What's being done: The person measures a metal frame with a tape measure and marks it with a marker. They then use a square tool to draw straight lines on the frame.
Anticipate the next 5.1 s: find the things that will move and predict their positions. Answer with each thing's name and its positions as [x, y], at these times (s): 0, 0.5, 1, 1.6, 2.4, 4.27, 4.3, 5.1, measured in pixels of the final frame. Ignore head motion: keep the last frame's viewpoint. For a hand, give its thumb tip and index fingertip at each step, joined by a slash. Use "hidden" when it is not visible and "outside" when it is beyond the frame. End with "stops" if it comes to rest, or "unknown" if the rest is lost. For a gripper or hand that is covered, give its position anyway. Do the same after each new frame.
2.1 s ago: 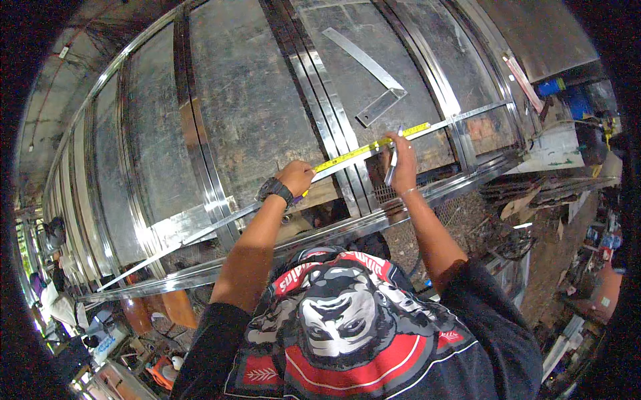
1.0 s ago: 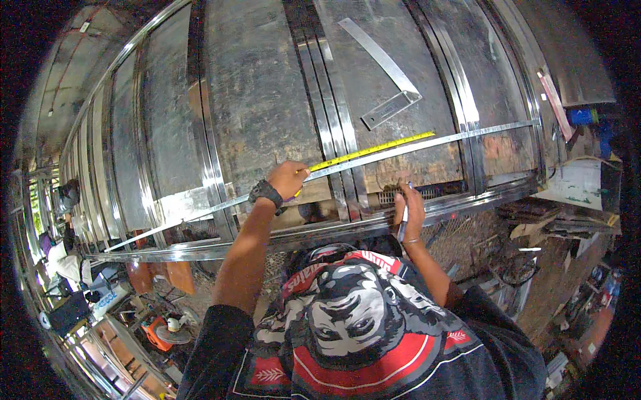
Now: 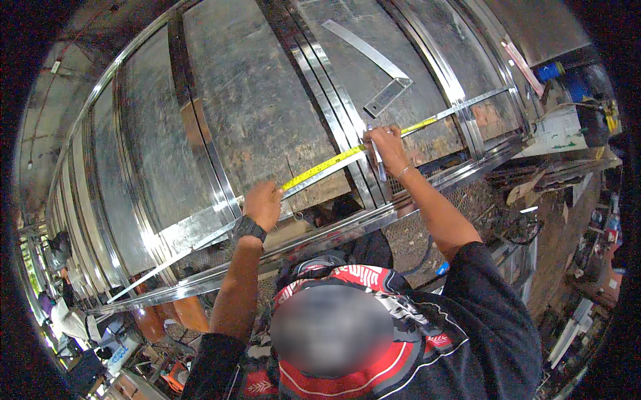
white marker pen: [379, 160] [378, 154] [407, 170] [368, 191] [352, 196] [349, 182] [348, 182] [343, 184]
right hand: [370, 145]/[366, 139] [367, 147]/[366, 139] [399, 149]/[401, 141] [354, 180]/[350, 166] [334, 190]/[329, 177] [325, 183]/[332, 178] stops

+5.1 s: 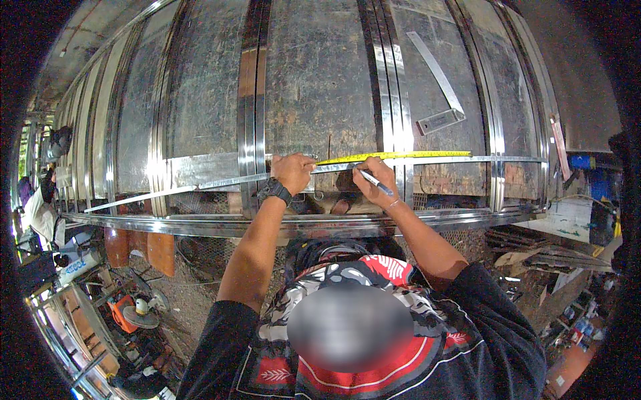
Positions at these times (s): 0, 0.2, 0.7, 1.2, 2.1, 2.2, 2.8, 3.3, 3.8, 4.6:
white marker pen: [375, 182] [377, 181] [365, 183] [363, 184] [376, 189] [367, 190] [356, 189] [354, 188] [424, 227] [414, 228]
right hand: [355, 174]/[363, 172] [357, 173]/[363, 171] [347, 175]/[352, 171] [345, 176]/[350, 171] [352, 174]/[358, 176] [345, 175]/[352, 176] [336, 176]/[345, 173] [334, 176]/[343, 173] [423, 195]/[420, 184] [408, 203]/[412, 194]

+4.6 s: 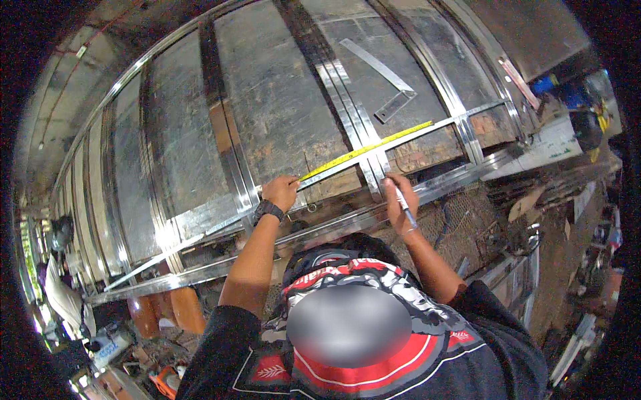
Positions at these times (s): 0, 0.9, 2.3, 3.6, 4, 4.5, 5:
yellow tape measure: [361, 151] [360, 158] [361, 158] [360, 158] [360, 157] [360, 157] [335, 167]
white marker pen: [403, 203] [381, 184] [383, 183] [379, 183] [376, 182] [381, 181] [356, 173]
right hand: [389, 183]/[389, 175] [363, 172]/[370, 172] [364, 170]/[371, 169] [359, 172]/[366, 170] [358, 171]/[364, 170] [360, 170]/[367, 169] [346, 164]/[343, 155]

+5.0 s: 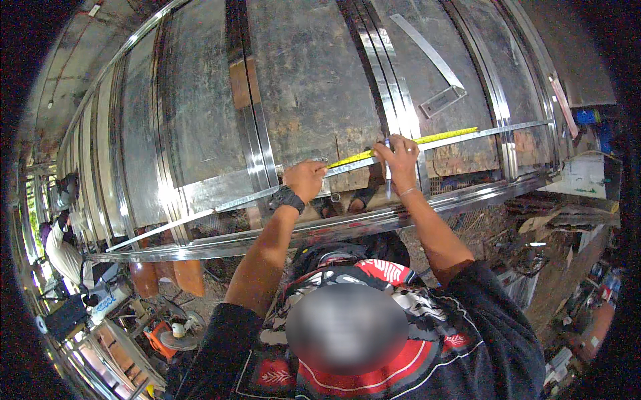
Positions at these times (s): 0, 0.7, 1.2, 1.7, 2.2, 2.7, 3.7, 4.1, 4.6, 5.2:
white marker pen: [388, 165] [389, 170] [391, 170] [380, 198] [352, 198] [342, 200] [332, 205] [335, 204] [347, 201] [345, 199]
left hand: [326, 170]/[323, 166] [286, 184]/[283, 180] [286, 183]/[285, 179] [289, 182]/[285, 177] stops
right hand: [379, 154]/[377, 144] [383, 151]/[383, 144] [388, 153]/[385, 144] [368, 176]/[371, 161] [338, 184]/[343, 179] [328, 187]/[331, 180] [319, 189]/[322, 182] [321, 190]/[324, 184] [337, 182]/[343, 178] [333, 183]/[337, 178]

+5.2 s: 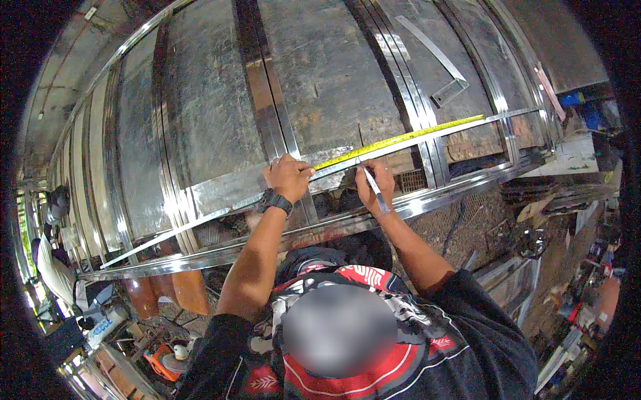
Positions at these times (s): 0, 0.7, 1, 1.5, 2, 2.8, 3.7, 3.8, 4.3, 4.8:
white marker pen: [374, 186] [363, 192] [363, 190] [358, 190] [360, 185] [361, 182] [366, 180] [363, 180] [354, 181] [352, 181]
right hand: [360, 171]/[364, 165] [348, 179]/[350, 172] [349, 180]/[352, 171] [343, 180]/[345, 172] [339, 177]/[344, 171] [338, 177]/[345, 172] [340, 173]/[345, 169] [339, 174]/[345, 169] [331, 178]/[336, 171] [330, 179]/[335, 171]

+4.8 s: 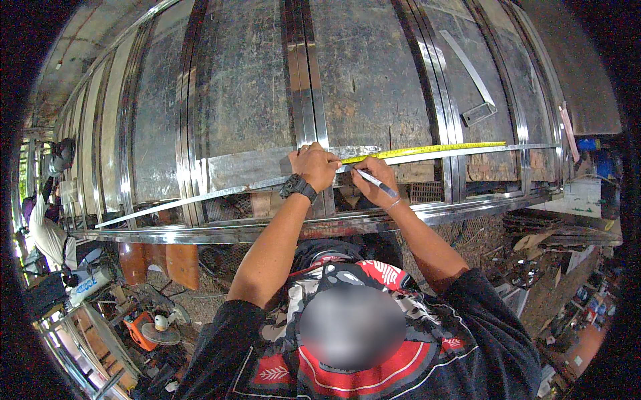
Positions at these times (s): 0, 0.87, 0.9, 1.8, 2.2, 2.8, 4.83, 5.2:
yellow tape measure: [415, 150] [409, 160] [409, 160] [406, 157] [404, 158] [406, 159] [403, 163] [401, 160]
left hand: [337, 165]/[336, 163] [327, 174]/[321, 163] [325, 176]/[320, 166] [306, 170]/[304, 169] [305, 171]/[303, 169] [308, 173]/[303, 172] [314, 183]/[303, 183] [314, 179]/[303, 180]
right hand: [354, 175]/[360, 168] [361, 167]/[359, 160] [360, 168]/[357, 162] [358, 163]/[357, 159] [357, 163]/[355, 160] [361, 165]/[359, 159] [357, 183]/[361, 174] [343, 185]/[352, 183]

